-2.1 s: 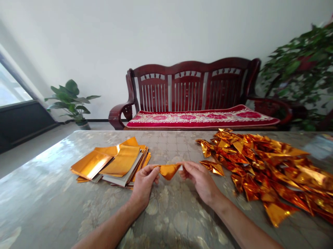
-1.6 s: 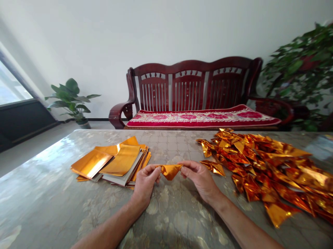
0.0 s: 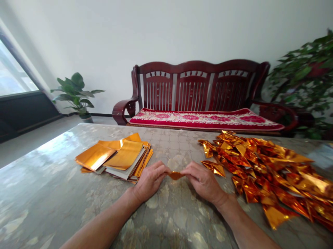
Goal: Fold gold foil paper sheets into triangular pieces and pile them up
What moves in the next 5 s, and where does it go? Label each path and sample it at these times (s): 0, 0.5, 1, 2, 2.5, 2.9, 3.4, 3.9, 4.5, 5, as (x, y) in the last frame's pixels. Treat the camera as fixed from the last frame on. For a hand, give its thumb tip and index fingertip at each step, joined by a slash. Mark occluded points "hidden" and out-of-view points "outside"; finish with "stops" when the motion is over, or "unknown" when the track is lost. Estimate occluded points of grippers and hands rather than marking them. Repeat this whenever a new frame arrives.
left hand: (167, 173)/(171, 175) (167, 173)/(171, 174) (166, 173)/(170, 176) (167, 180)/(171, 181) (170, 179)/(175, 180) (171, 178)/(175, 178) (171, 178)/(175, 179) (171, 179)/(176, 180) (171, 178)/(175, 181) (168, 176)/(172, 179)
right hand: (189, 173)/(180, 175) (188, 172)/(178, 172) (187, 174)/(175, 172) (184, 179)/(179, 182) (182, 180)/(176, 181) (180, 179)/(176, 180) (180, 178)/(176, 179) (179, 178)/(175, 180) (179, 178)/(174, 180) (184, 175)/(175, 175)

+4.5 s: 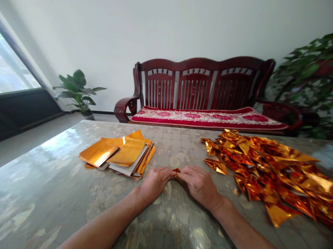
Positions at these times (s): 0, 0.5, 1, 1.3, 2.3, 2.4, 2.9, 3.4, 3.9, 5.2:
left hand: (174, 176)/(178, 179) (171, 173)/(174, 176) (174, 176)/(176, 181) (175, 177)/(175, 181) (171, 172)/(176, 169) (171, 171)/(176, 167) (173, 171)/(176, 173) (174, 173)/(180, 173) (173, 170)/(177, 172) (172, 170)/(174, 170)
right hand: (182, 176)/(176, 177) (187, 172)/(178, 173) (186, 176)/(178, 179) (184, 177)/(179, 181) (188, 171)/(181, 169) (187, 170)/(182, 168) (188, 171)/(184, 170) (186, 172)/(179, 172) stops

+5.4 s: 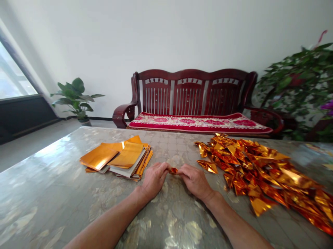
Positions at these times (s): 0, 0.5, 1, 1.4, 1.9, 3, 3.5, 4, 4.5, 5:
left hand: (168, 170)/(171, 171) (169, 172)/(175, 172) (167, 172)/(170, 174) (167, 172)/(169, 169) (168, 173)/(171, 172) (173, 168)/(170, 167) (175, 169)/(170, 165) (176, 170)/(171, 167) (172, 170)/(165, 166) (173, 168)/(168, 166)
right hand: (180, 172)/(176, 175) (181, 173)/(176, 176) (180, 173)/(177, 178) (180, 173)/(174, 177) (179, 176)/(174, 180) (178, 170)/(176, 171) (175, 170)/(174, 169) (178, 170)/(176, 170) (177, 167)/(174, 169) (180, 164)/(176, 169)

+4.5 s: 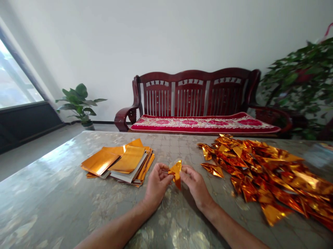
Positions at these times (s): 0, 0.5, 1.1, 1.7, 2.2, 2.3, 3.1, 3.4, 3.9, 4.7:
folded gold foil paper piece: (176, 173) (177, 175) (175, 176) (176, 174) (175, 177) stops
left hand: (174, 175)/(167, 170) (175, 173)/(171, 170) (172, 176)/(173, 171) (169, 176)/(174, 170) (169, 176)/(174, 178) (169, 176)/(174, 178) (172, 181)/(178, 180) (172, 179)/(177, 180) (171, 180)/(175, 181) (171, 178)/(174, 179)
right hand: (179, 171)/(177, 173) (182, 168)/(179, 174) (182, 174)/(177, 170) (185, 175)/(180, 169) (185, 182)/(177, 179) (188, 183)/(177, 178) (182, 182)/(175, 182) (182, 180)/(174, 180) (180, 183)/(175, 184) (182, 180)/(174, 180)

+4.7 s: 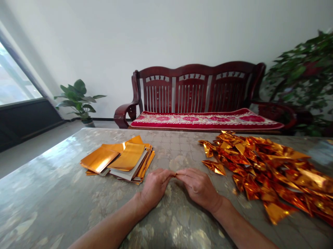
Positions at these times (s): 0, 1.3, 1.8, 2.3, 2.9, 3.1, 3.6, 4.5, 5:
left hand: (171, 175)/(175, 176) (172, 177)/(175, 178) (171, 177)/(167, 182) (171, 178)/(169, 183) (171, 177)/(170, 182) (172, 177)/(172, 181) (171, 174)/(175, 177) (172, 177)/(172, 183) (174, 180)/(174, 184)

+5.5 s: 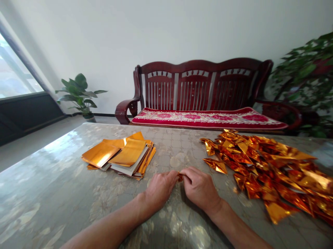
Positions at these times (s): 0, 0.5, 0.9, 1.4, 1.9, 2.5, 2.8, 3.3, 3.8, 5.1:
folded gold foil paper piece: (180, 177) (180, 178) (179, 178) (178, 170) (178, 172) (177, 172) (177, 171) (177, 173) (177, 175) (176, 168)
left hand: (175, 178)/(175, 183) (173, 180)/(176, 182) (172, 182)/(176, 183) (170, 172)/(173, 171) (172, 172)/(173, 174) (172, 171)/(176, 172) (173, 170)/(175, 173) (174, 173)/(174, 178) (173, 177)/(174, 182) (174, 165)/(170, 165)
right hand: (187, 174)/(180, 177) (185, 176)/(179, 180) (184, 176)/(177, 181) (186, 172)/(180, 166) (184, 173)/(180, 173) (186, 172)/(178, 172) (183, 172)/(178, 171) (183, 174)/(176, 175) (181, 176)/(177, 181) (189, 168)/(184, 164)

